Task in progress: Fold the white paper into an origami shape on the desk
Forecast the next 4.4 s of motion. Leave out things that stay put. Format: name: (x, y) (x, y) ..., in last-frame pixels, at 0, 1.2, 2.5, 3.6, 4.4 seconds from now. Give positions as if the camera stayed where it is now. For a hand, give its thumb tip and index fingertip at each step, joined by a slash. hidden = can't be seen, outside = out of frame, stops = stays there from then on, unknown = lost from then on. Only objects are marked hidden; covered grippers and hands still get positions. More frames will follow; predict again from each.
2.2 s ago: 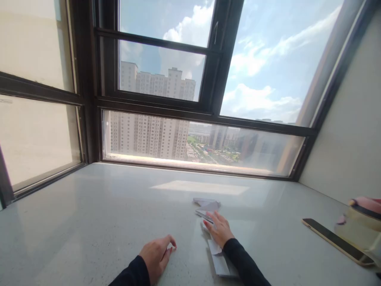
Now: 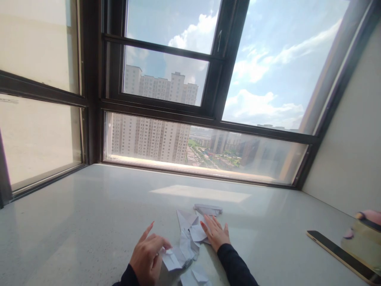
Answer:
bunch of folded white paper pieces: (189, 243) (185, 244) (180, 252) (178, 253) (176, 243)
left hand: (155, 261)/(170, 256) (177, 263)/(179, 247) (172, 262)/(174, 244) (168, 250)/(167, 234) (166, 249)/(174, 228)
right hand: (203, 223)/(204, 215) (202, 226)/(210, 213) (199, 244)/(192, 226) (196, 232)/(197, 223) (188, 240)/(189, 220)

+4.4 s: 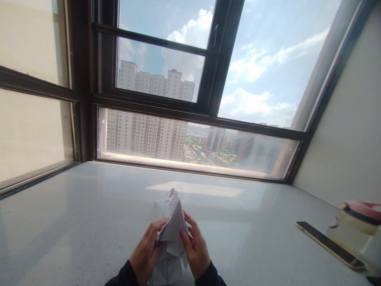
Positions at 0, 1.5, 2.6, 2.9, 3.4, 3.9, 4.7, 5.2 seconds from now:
bunch of folded white paper pieces: (170, 237) (168, 244) (165, 240) (169, 242) (168, 244) (165, 243) (171, 244) (168, 243)
left hand: (160, 243)/(169, 223) (156, 240)/(165, 225) (164, 248)/(165, 222) (154, 240)/(163, 219) (154, 238)/(162, 223) (160, 244)/(167, 229) (155, 240)/(162, 227) (163, 247)/(167, 226)
right hand: (183, 234)/(184, 215) (179, 243)/(175, 230) (173, 250)/(167, 235) (184, 236)/(176, 234) (184, 233)/(181, 226) (174, 253)/(167, 232) (187, 233)/(183, 225) (176, 253)/(166, 235)

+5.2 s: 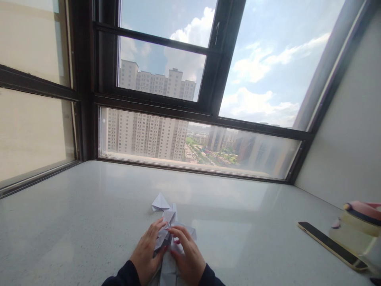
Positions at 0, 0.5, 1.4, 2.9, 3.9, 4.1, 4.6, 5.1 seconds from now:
bunch of folded white paper pieces: (168, 242) (170, 244) (167, 242) (169, 241) (166, 243) (165, 243) (165, 242) (160, 238)
left hand: (164, 246)/(168, 225) (149, 248)/(162, 218) (161, 237)/(165, 219) (156, 234)/(165, 231) (163, 250)/(167, 234) (161, 244)/(165, 230) (176, 270)/(189, 260) (156, 253)/(167, 236)
right hand: (176, 252)/(166, 234) (190, 233)/(185, 220) (180, 245)/(171, 228) (186, 236)/(179, 228) (182, 242)/(177, 229) (181, 246)/(173, 232) (192, 229)/(186, 220) (192, 234)/(186, 222)

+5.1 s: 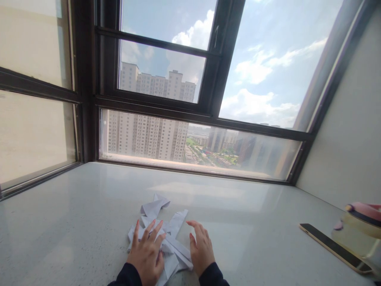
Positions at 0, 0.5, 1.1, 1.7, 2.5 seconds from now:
bunch of folded white paper pieces: (161, 240) (150, 234) (138, 233) (118, 230) (112, 231)
left hand: (157, 255)/(168, 238) (169, 253)/(177, 238) (164, 258)/(163, 235) (137, 242)/(143, 222) (151, 221)/(153, 214)
right hand: (193, 236)/(187, 224) (181, 244)/(176, 228) (187, 244)/(180, 229) (187, 241)/(179, 230) (187, 247)/(178, 231)

